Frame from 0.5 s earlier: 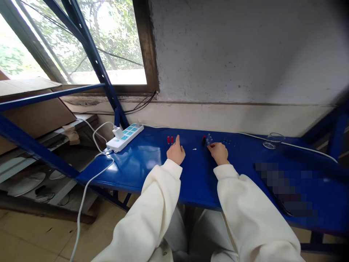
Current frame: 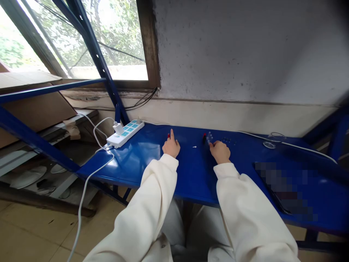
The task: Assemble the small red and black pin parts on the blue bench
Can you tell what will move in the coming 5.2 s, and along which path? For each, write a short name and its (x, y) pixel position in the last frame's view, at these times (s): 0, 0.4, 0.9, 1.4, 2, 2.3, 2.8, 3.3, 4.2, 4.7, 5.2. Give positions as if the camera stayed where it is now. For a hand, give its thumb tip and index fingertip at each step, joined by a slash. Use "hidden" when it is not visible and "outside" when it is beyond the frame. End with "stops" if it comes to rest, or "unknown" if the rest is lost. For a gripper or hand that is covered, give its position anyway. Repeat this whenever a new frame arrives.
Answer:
small red pin part: (179, 139) (185, 141) (192, 143) (189, 142) (189, 143) (191, 146) (207, 145) stops
left hand: (177, 141)/(172, 130) (176, 138)/(177, 138) (191, 143)/(191, 142) (186, 138)/(187, 140) (189, 140)/(187, 141) (191, 142)/(190, 144) (188, 142)/(188, 143) (189, 143)/(189, 144) (163, 135)/(159, 134) (162, 132)/(163, 133) (173, 135)/(169, 135)
right hand: (210, 144)/(213, 147) (213, 139)/(214, 144) (197, 142)/(197, 147) (196, 144)/(194, 142) (197, 143)/(195, 142) (191, 148)/(191, 148) (204, 148)/(206, 149) (204, 146)/(206, 148) (208, 146)/(210, 149) (208, 146)/(211, 148) (212, 147)/(213, 151)

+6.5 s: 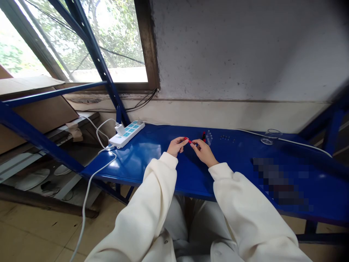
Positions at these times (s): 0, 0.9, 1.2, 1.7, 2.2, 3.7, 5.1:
small red pin part: (188, 140) (203, 141) (204, 143) (204, 142) (199, 138) (193, 142) (169, 137)
left hand: (188, 140)/(188, 140) (205, 144)/(203, 144) (204, 147)/(202, 147) (204, 147)/(205, 141) (195, 139)/(195, 137) (192, 143)/(194, 139) (170, 141)/(168, 142)
right hand: (192, 145)/(191, 144) (211, 147)/(211, 148) (209, 148)/(210, 148) (209, 148)/(210, 148) (205, 147)/(205, 148) (192, 145)/(194, 146) (197, 142)/(194, 141)

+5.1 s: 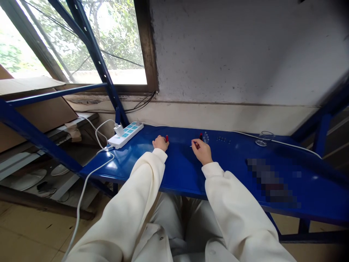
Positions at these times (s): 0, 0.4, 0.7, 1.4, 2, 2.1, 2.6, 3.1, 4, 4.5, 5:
small red pin part: hidden (201, 143) (201, 143) (198, 143) (195, 142) (195, 141) (195, 142) (194, 143) (190, 137) (171, 136) (171, 138)
left hand: (168, 142)/(166, 143) (169, 142)/(163, 138) (193, 144)/(193, 134) (197, 144)/(197, 143) (192, 142)/(191, 142) (192, 142)/(192, 142) (192, 142)/(192, 142) (192, 142)/(192, 141) (188, 134)/(186, 134) (171, 137)/(171, 135) (171, 137)/(170, 136)
right hand: (194, 143)/(191, 142) (213, 141)/(217, 136) (207, 147)/(210, 145) (206, 145)/(207, 146) (200, 147)/(200, 148) (200, 147)/(200, 148) (199, 148)/(200, 148) (200, 147)/(200, 148) (195, 145)/(195, 142) stops

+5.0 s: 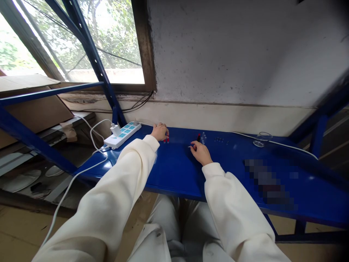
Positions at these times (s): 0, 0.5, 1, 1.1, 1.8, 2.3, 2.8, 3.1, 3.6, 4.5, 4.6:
left hand: (168, 137)/(168, 136) (168, 138)/(168, 136) (172, 138)/(171, 132) (177, 135)/(177, 130) (195, 146)/(199, 136) (196, 142)/(196, 142) (185, 141)/(184, 142) (186, 142)/(185, 143) (186, 142)/(185, 142) (190, 148)/(193, 138) (190, 149)/(194, 139)
right hand: (192, 146)/(191, 144) (192, 146)/(191, 144) (193, 143)/(193, 143) (197, 140)/(197, 144) (204, 147)/(206, 146) (204, 146)/(205, 145) (203, 145)/(205, 145) (203, 144)/(204, 145) (194, 148)/(195, 150) stops

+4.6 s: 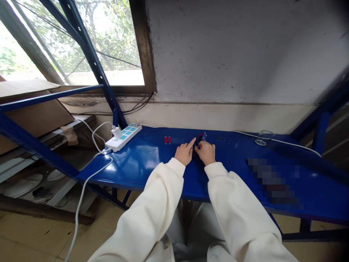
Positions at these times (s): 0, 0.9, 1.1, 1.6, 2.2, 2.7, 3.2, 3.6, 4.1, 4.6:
small black pin part: (196, 143) (193, 147) (195, 146) (182, 133) (174, 139) (174, 140) (178, 142) (178, 142) (177, 141) (176, 140)
left hand: (192, 149)/(195, 140) (194, 147)/(195, 146) (194, 146)/(195, 147) (180, 131)/(181, 130) (172, 136)/(173, 136) (172, 137)/(173, 136) (173, 138)/(174, 136) (177, 140)/(179, 137) (180, 143)/(183, 144) (178, 142)/(177, 139)

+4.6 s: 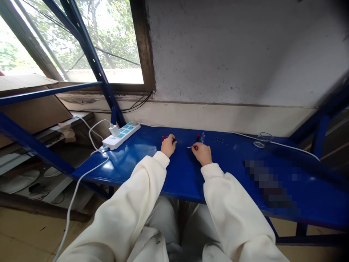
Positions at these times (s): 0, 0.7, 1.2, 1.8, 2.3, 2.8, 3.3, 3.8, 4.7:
small clear pin insert: hidden hidden hidden hidden hidden hidden hidden (203, 141) (192, 141)
left hand: (175, 142)/(175, 139) (174, 142)/(172, 138) (173, 143)/(171, 138) (173, 143)/(171, 138) (176, 145)/(173, 142) (194, 145)/(199, 135) (195, 142)/(197, 140) (188, 144)/(187, 145) (184, 144)/(183, 145)
right hand: (194, 146)/(193, 148) (193, 146)/(193, 148) (194, 147)/(193, 148) (194, 147)/(193, 148) (196, 146)/(195, 148) (202, 147)/(202, 142) (199, 147)/(200, 143) (198, 146)/(200, 142) (197, 141)/(196, 140)

